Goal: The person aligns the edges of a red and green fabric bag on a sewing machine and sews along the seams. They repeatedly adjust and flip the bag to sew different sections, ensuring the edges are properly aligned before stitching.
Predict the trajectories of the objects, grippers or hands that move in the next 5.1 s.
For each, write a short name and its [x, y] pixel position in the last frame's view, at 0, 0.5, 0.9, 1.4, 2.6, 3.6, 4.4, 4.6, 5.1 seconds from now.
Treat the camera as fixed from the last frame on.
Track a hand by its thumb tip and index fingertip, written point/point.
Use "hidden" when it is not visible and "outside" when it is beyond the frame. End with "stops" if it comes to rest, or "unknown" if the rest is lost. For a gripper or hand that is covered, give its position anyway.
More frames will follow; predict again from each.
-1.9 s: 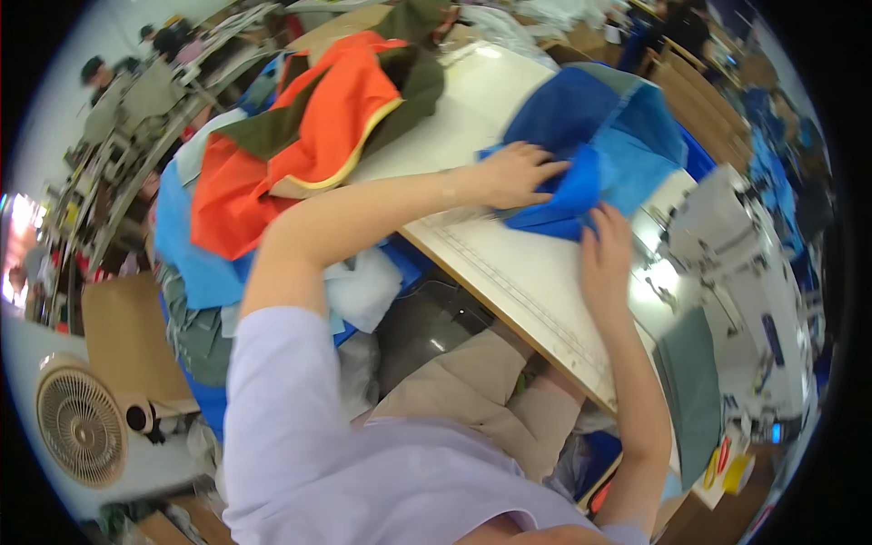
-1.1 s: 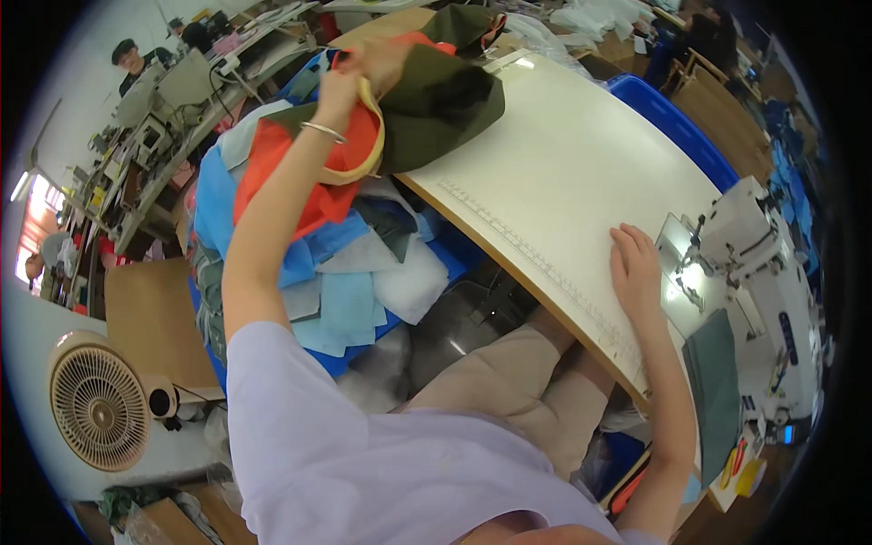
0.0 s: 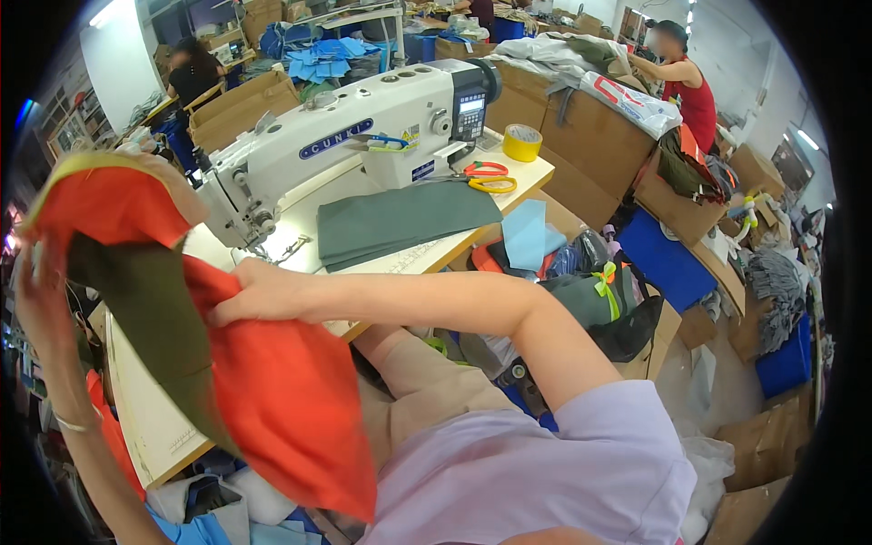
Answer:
red and green fabric bag: [211, 334] [246, 373] [209, 408] [211, 436] [262, 380] [286, 382] [286, 404] [294, 391] [281, 377]
left hand: [31, 255]/[42, 234] [153, 315]/[156, 300] [76, 306]/[91, 290] [40, 300]/[52, 282] [197, 350]/[189, 327] [169, 366]/[170, 351] [115, 365]/[115, 350] [126, 380]/[131, 370] [148, 412]/[153, 402]
right hand: [213, 324]/[210, 317] [204, 307]/[203, 313] [218, 350]/[212, 350] [299, 259]/[290, 271] [334, 332]/[308, 301] [383, 172]/[358, 171] [396, 161]/[387, 154] [400, 165]/[384, 162] [392, 215]/[370, 199]

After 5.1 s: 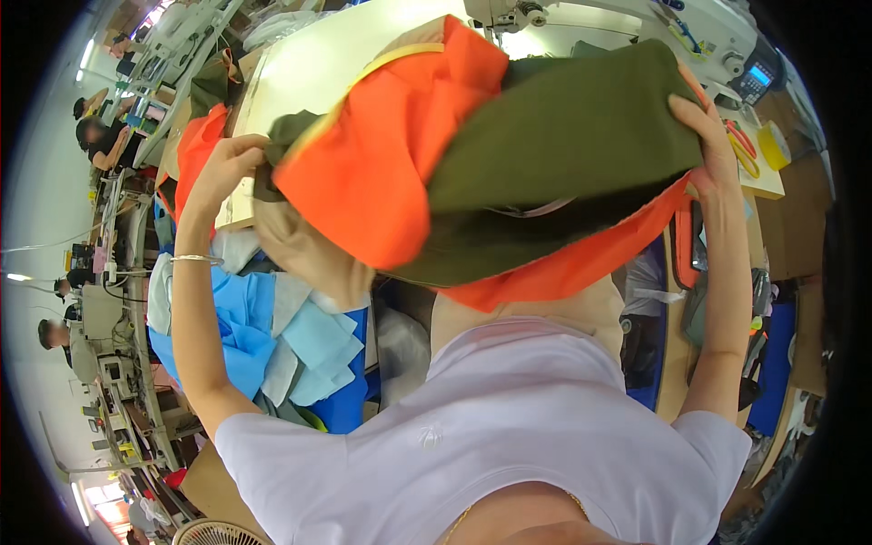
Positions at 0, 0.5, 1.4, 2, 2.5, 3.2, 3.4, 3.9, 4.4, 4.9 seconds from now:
red and green fabric bag: [484, 170] [498, 232] [468, 196] [264, 236] [348, 182] [405, 203] [410, 225] [237, 243] [260, 170] [251, 136]
left hand: [261, 151]/[273, 144] [500, 194]/[506, 131] [411, 167]/[423, 145] [121, 156]/[133, 124] [228, 189]/[228, 180] [134, 38]/[135, 11] [337, 41]/outside unknown
right hand: [677, 98]/[654, 65] [599, 125]/[567, 101] [511, 49]/[505, 41] [436, 229]/[403, 192] [406, 218]/[400, 215] [420, 19]/[396, 1] [389, 95]/[361, 65] [499, 260]/[476, 217] [570, 117]/[566, 85] [417, 198]/[423, 178]

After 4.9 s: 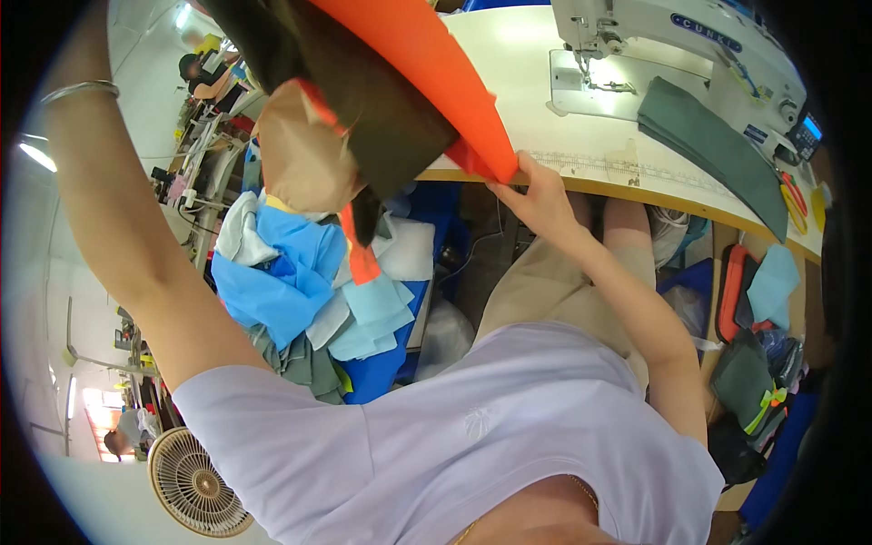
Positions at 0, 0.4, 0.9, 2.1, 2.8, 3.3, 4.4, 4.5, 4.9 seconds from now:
red and green fabric bag: [368, 95] [374, 132] [419, 150] [474, 154] [498, 146] [513, 141] [492, 173] [490, 174] [495, 166]
left hand: outside outside outside [517, 63]/[516, 50] [552, 104]/[569, 83] [564, 80]/[565, 74] [458, 233]/[483, 196] [453, 243]/[473, 204] [496, 305]/[495, 256]
right hand: [493, 187]/[501, 171] [513, 152]/[514, 145] [533, 264]/[525, 232] [517, 220]/[506, 234] [537, 261]/[533, 260] [566, 223]/[567, 242] [551, 242]/[552, 231] [551, 244]/[552, 237] [532, 215]/[506, 245]

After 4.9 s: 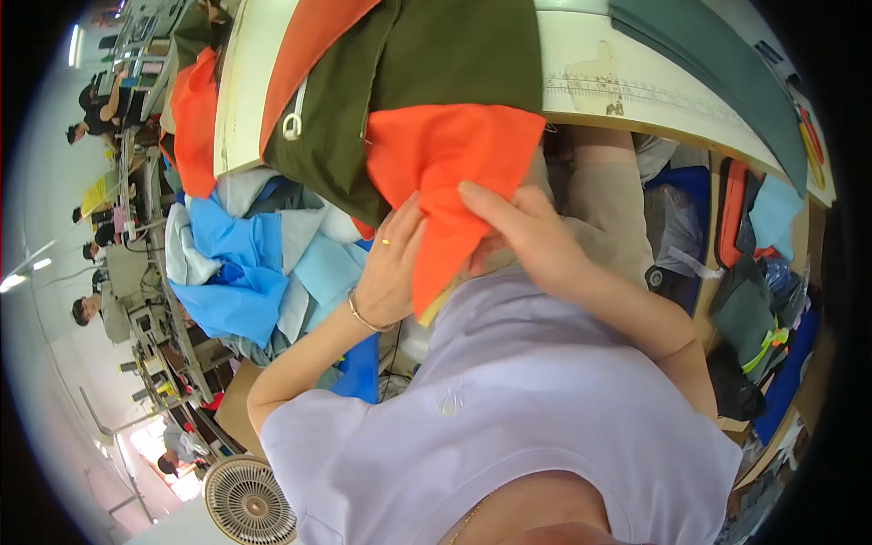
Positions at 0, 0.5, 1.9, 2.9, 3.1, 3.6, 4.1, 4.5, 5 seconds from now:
red and green fabric bag: [409, 109] [412, 86] [424, 58] [411, 38] [403, 39] [412, 45] [405, 43] [410, 28] [426, 22]
left hand: [452, 276]/[439, 217] [390, 247]/[385, 198] outside outside outside [504, 1]/outside outside outside outside
right hand: [468, 183]/[443, 221] [450, 171]/[411, 202] [511, 180]/[500, 170] outside outside outside outside [550, 42]/[510, 13] [532, 65]/[514, 32]

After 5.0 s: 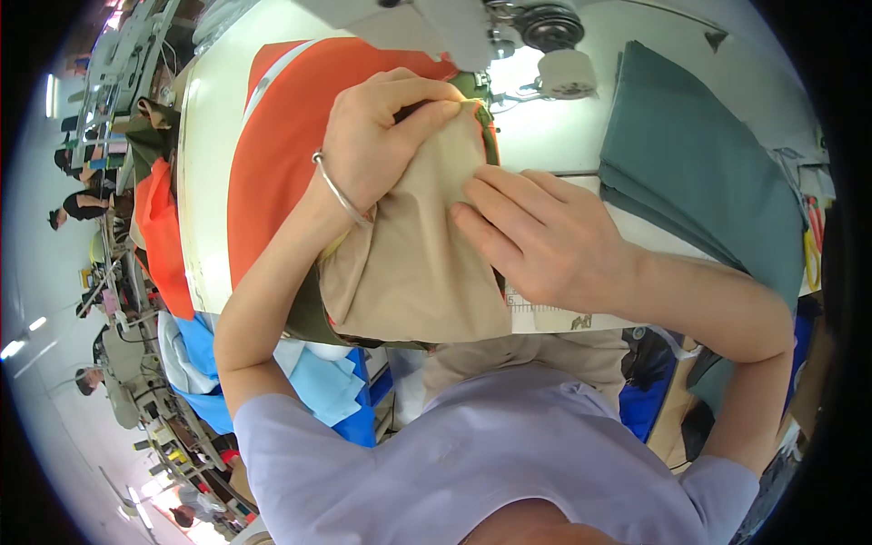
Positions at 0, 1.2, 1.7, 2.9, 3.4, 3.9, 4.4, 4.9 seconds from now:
red and green fabric bag: [368, 198] [361, 198] [353, 203] [358, 189] [361, 193] [362, 208] [365, 220] [354, 260]
left hand: [448, 111]/[453, 102] [445, 136]/[482, 104] [447, 141]/[480, 112] [442, 109]/[476, 89] [435, 101]/[468, 83] [444, 114]/[481, 96] [432, 124]/[461, 83] [390, 213]/[409, 152]
right hand: [496, 242]/[474, 206] [497, 238]/[481, 210] [519, 271]/[496, 225] [532, 175]/[534, 163] [563, 32]/[577, 19] [575, 27]/[581, 14] [543, 380]/[540, 371] [399, 433]/[401, 428]

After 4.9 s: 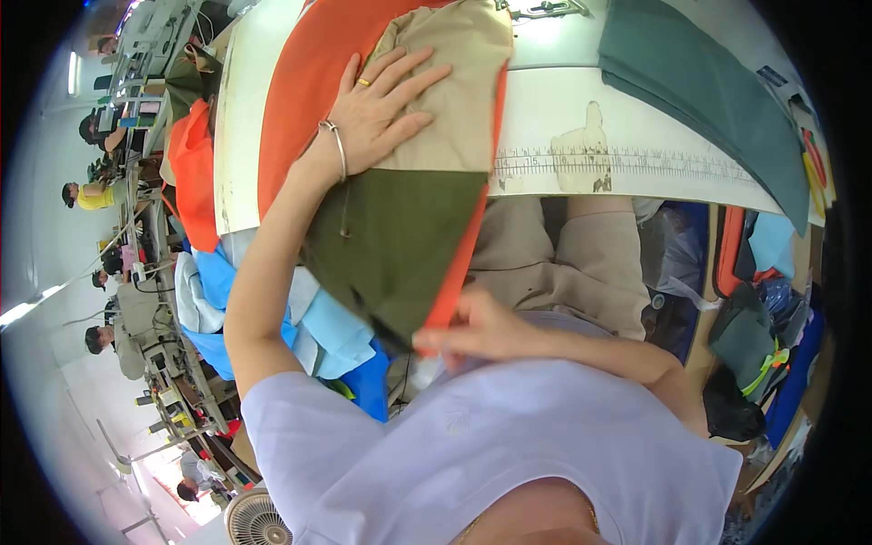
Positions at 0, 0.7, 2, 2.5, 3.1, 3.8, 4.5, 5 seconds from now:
red and green fabric bag: [388, 150] [393, 128] [400, 78] [400, 90] [391, 103] [394, 104] [397, 85] [410, 75]
left hand: [423, 118]/[441, 68] [470, 113]/[520, 107] [447, 75]/[465, 62] [455, 89]/[477, 68] [458, 122]/[496, 97] [476, 122]/[510, 100] [485, 72]/[516, 52] [476, 150]/[512, 119]
right hand: [419, 343]/[420, 344] [456, 297]/[451, 298] [508, 134]/[478, 87] [503, 186]/[495, 163] [509, 215]/[505, 186] [535, 204]/[524, 180] [551, 144]/[532, 119] [572, 291]/[559, 257]

